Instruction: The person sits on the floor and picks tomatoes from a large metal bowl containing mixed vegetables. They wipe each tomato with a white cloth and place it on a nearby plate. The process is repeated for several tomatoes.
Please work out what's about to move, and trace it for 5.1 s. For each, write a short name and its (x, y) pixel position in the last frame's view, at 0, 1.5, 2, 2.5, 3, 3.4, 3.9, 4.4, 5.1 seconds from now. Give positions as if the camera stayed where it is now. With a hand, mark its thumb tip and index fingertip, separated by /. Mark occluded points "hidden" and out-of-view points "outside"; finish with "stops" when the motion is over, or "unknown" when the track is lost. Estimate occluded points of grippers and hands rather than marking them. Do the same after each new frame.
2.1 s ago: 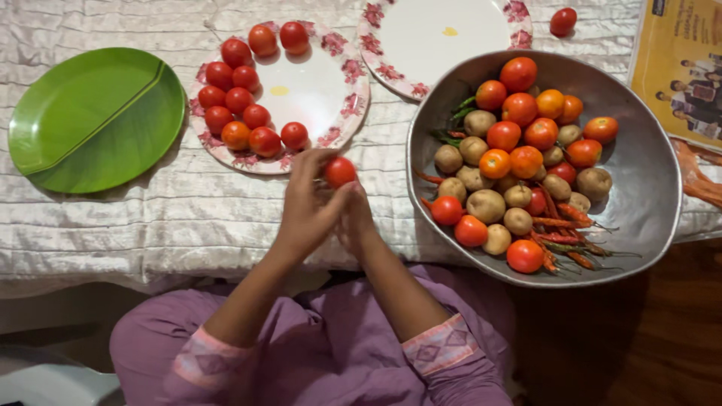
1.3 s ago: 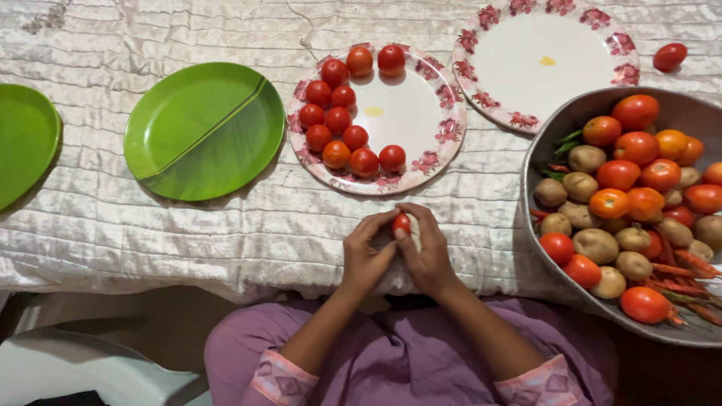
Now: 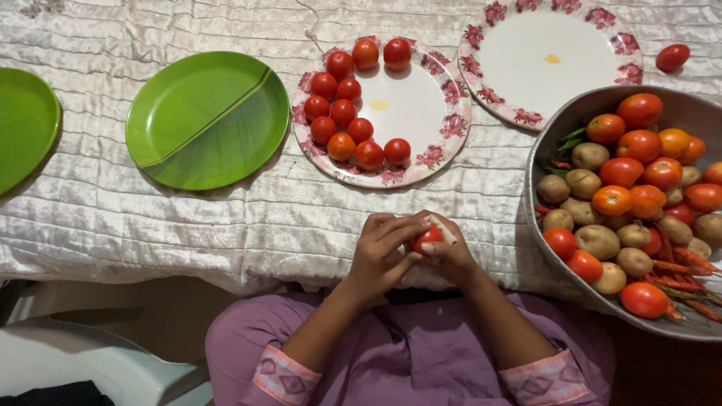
small red tomato: (426, 238) (432, 233) (414, 218) (407, 216) (411, 220) (410, 219) (408, 221) stops
small white cloth: (441, 231) (441, 228) (424, 236) (424, 233) (431, 219) (434, 225) (428, 219) (431, 224) (426, 219)
left hand: (422, 257)/(423, 224) (417, 245)/(428, 234) (403, 237)/(411, 213) (408, 237)/(395, 204) (410, 244)/(405, 210) (412, 239)/(401, 205) stops
right hand: (426, 244)/(410, 225) (426, 249)/(409, 222) (436, 210)/(404, 211) (432, 210)/(407, 210) (427, 213)/(407, 201) (433, 207)/(409, 200) (420, 222)/(403, 205) (431, 209)/(403, 209) (422, 216)/(403, 206)

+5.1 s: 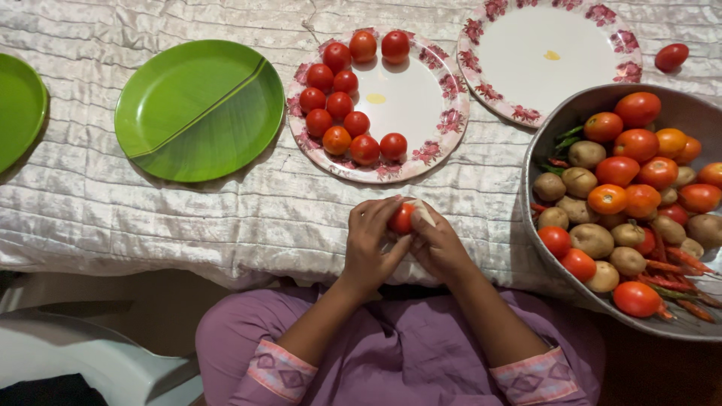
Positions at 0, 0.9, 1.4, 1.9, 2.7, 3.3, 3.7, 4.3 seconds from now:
small red tomato: (402, 218) (406, 219) (402, 210) (404, 219) (403, 217) (400, 213) (408, 217) (388, 112)
left hand: (408, 237)/(399, 199) (405, 238)/(403, 206) (406, 227)/(389, 193) (405, 236)/(398, 205) (411, 234)/(392, 203) (408, 235)/(396, 205) (413, 234)/(398, 202) (397, 128)/(384, 95)
right hand: (419, 211)/(400, 201) (405, 225)/(399, 203) (425, 205)/(404, 197) (420, 220)/(399, 200) (427, 203)/(404, 202) (421, 205)/(397, 196) (427, 202)/(411, 201) (420, 202)/(406, 200)

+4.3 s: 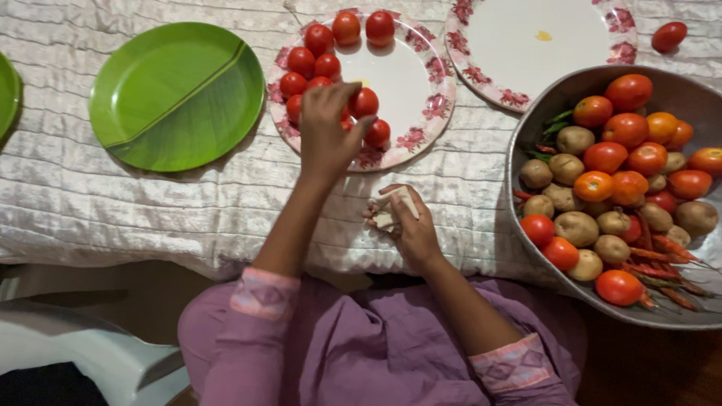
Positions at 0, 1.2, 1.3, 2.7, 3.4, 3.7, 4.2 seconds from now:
small red tomato: (363, 103) (367, 111) (367, 110) (362, 122) stops
orange-red tomato: (625, 130) (625, 130) (625, 130) (637, 133) (389, 209) (378, 215) (369, 212)
small white cloth: (394, 210) (391, 207) (389, 205) (383, 215) (396, 230) (397, 211) (392, 215)
left hand: (373, 119)/(359, 84) (383, 114)/(376, 103) (386, 113)/(377, 99) (650, 149)/(666, 102) (396, 235)/(387, 195) (379, 239)/(370, 202) (376, 236)/(358, 196)
right hand: (397, 195)/(384, 193) (388, 195)/(376, 194) (388, 196)/(376, 194) (374, 208)/(367, 201) (408, 196)/(371, 195) (388, 214)/(373, 195) (390, 207)/(367, 196)

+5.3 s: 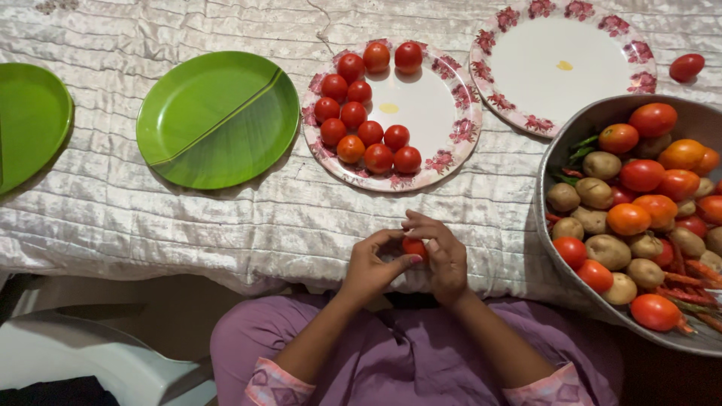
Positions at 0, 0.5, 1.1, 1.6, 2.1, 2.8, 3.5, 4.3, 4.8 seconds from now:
orange-red tomato: (414, 247) (419, 246) (415, 250) (408, 234) (415, 251) (413, 251) (416, 246) (433, 251) (408, 238)
small white cloth: (432, 247) (439, 251) (431, 244) (424, 238) (432, 255) (431, 251) (433, 253) (456, 236) (424, 247)
left hand: (417, 260)/(412, 239) (404, 248)/(411, 231) (410, 256)/(413, 235) (405, 247)/(402, 223) (407, 258)/(407, 225) (403, 249)/(410, 238) (402, 253)/(408, 232) (422, 269)/(418, 242) (408, 252)/(404, 227)
right hand: (432, 242)/(410, 235) (446, 231)/(416, 229) (427, 239)/(410, 233) (415, 240)/(411, 215) (433, 240)/(410, 235) (418, 251)/(410, 235) (399, 260)/(411, 231) (476, 212)/(452, 225) (409, 246)/(405, 224)

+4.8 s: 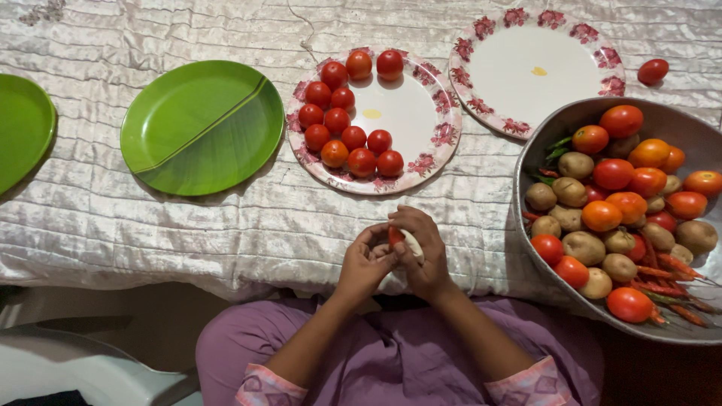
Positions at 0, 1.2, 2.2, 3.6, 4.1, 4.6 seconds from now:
orange-red tomato: (396, 237) (405, 249) (396, 241) (394, 243) (395, 253) (403, 263)
small white cloth: (412, 245) (426, 258) (428, 244) (421, 243) (414, 267) (428, 254)
left hand: (397, 251)/(393, 227) (396, 260)/(398, 223) (384, 246)/(388, 218) (386, 249)/(391, 227) (400, 264)/(393, 237) (397, 269)/(407, 242)
right hand: (397, 244)/(393, 223) (391, 258)/(403, 230) (421, 245)/(393, 221) (412, 247)/(391, 221) (394, 276)/(394, 236) (423, 248)/(394, 242)

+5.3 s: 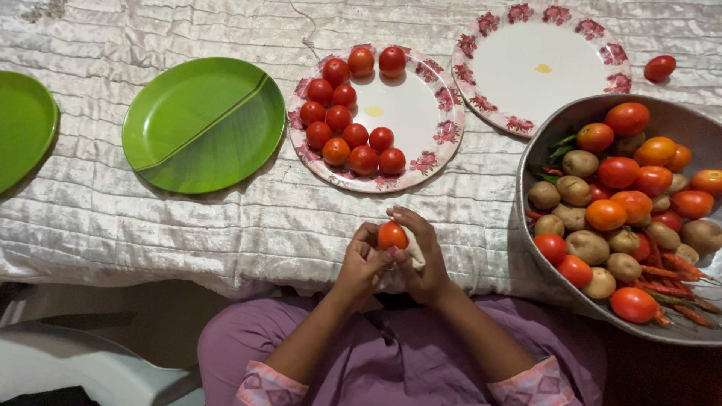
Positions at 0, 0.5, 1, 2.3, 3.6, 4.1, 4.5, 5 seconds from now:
orange-red tomato: (393, 237) (406, 257) (400, 248) (407, 248) (409, 259) (394, 211) (385, 78) (370, 76)
small white cloth: (414, 248) (430, 247) (423, 245) (428, 255) (435, 259) (449, 221) (438, 223) (438, 219)
left hand: (393, 249)/(387, 233) (395, 259)/(407, 252) (387, 255)/(400, 235) (396, 252)/(406, 244) (401, 271)/(414, 241) (387, 222)/(386, 193) (390, 88)/(383, 65) (373, 91)/(366, 68)
right hand: (396, 249)/(397, 216) (431, 237)/(393, 239) (425, 244)/(395, 227) (415, 246)/(410, 231) (425, 254)/(405, 239) (452, 213)/(438, 204) (433, 214)/(423, 208) (436, 209)/(425, 204)

